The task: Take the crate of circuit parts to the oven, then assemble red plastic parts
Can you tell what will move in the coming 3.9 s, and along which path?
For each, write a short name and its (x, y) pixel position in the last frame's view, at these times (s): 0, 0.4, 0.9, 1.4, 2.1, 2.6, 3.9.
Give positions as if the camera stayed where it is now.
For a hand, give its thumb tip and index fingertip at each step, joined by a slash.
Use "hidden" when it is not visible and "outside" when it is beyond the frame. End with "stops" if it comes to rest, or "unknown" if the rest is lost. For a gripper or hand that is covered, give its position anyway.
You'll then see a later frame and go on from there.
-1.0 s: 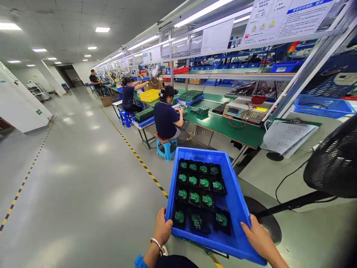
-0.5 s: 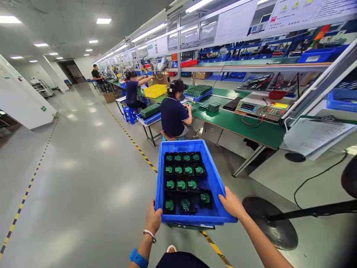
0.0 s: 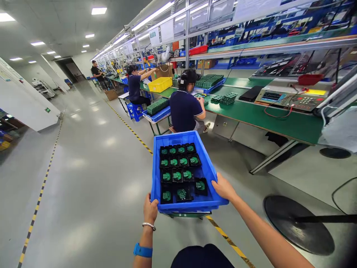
blue crate of circuit parts: (183, 173) (164, 160) (147, 140) (133, 128) (113, 117) (105, 111) (96, 101)
small green-framed cart: (187, 215) (167, 193) (156, 160) (140, 142) (120, 127) (112, 119) (99, 107)
left hand: (156, 201)/(155, 195) (139, 185)/(139, 181) (127, 163)/(127, 162) (120, 148)/(118, 149) unknown
right hand: (214, 181)/(214, 179) (189, 165)/(189, 165) (167, 145)/(167, 145) (150, 129)/(151, 129) (127, 117)/(128, 118) (117, 112)/(118, 112) (105, 102)/(106, 103)

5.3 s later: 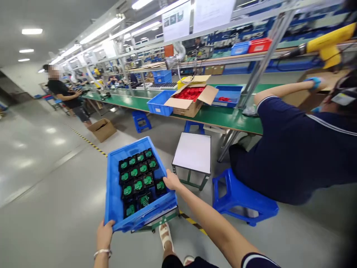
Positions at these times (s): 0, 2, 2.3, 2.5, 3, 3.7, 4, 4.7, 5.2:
blue crate of circuit parts: (139, 184) (124, 120) (131, 113) (135, 109) (135, 109) hidden hidden hidden hidden
small green-framed cart: (159, 221) (140, 142) (149, 130) (154, 125) (154, 125) hidden hidden hidden hidden
red plastic housing: hidden hidden hidden hidden (183, 92) (166, 94) (165, 107) (163, 92) (163, 92)
red plastic housing: hidden hidden hidden hidden hidden hidden (189, 96) (171, 91) (168, 94)
right hand: (166, 178)/(166, 176) (131, 124)/(140, 121) (138, 120)/(142, 120) (164, 103)/(164, 104) (184, 99)/(186, 96) (174, 95)/(175, 95) (190, 97)/(194, 98) (174, 92)/(172, 97) (173, 96)/(174, 98)

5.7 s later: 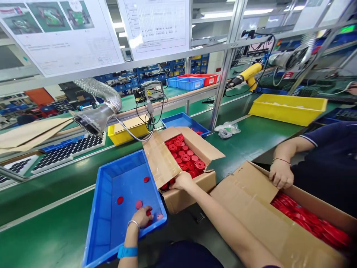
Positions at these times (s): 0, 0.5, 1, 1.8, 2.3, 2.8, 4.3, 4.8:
red plastic housing: (146, 214) (146, 214) (146, 214) (146, 214) (146, 214) (146, 214) (122, 206) hidden
red plastic housing: (149, 214) (156, 214) (156, 214) (156, 214) (156, 214) (154, 217) (131, 199) hidden
red plastic housing: hidden (178, 174) (187, 192) (142, 223) (145, 215) (145, 217) hidden hidden
red plastic housing: hidden hidden hidden hidden hidden hidden (165, 168) (204, 180)
red plastic cap: hidden hidden hidden (202, 180) (206, 175) (232, 154) hidden hidden
left hand: (152, 218)/(151, 210) (154, 211)/(153, 208) unknown
right hand: (171, 186)/(172, 180) (175, 177)/(179, 174) (186, 193)/(187, 186) (196, 174)/(196, 174) (203, 169)/(204, 168) (230, 145)/(230, 152) (162, 177)/(162, 171) (191, 180)/(192, 178)

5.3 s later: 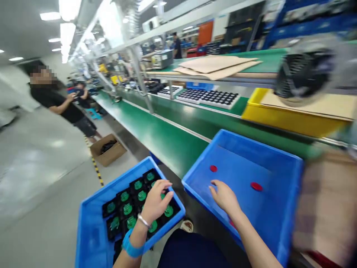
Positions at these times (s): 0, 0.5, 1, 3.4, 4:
blue crate of circuit parts: (128, 216) (129, 226) (106, 236) outside outside
small green-framed cart: hidden hidden (138, 264) outside outside
left hand: (171, 192)/(172, 185) outside outside outside outside
right hand: (211, 187)/(210, 185) (172, 199)/(174, 192) (151, 206)/(158, 203) (10, 187)/(18, 190) (14, 167)/(20, 170)

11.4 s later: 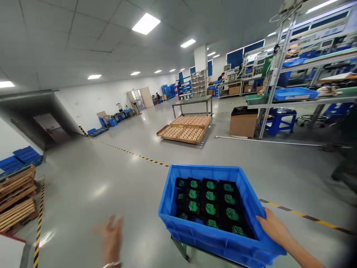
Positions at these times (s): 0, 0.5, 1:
blue crate of circuit parts: (211, 212) (163, 181) (135, 168)
small green-framed cart: (198, 253) (158, 207) (130, 184)
right hand: (259, 212)/(260, 208) (191, 179)/(193, 176) (155, 166)/(158, 163)

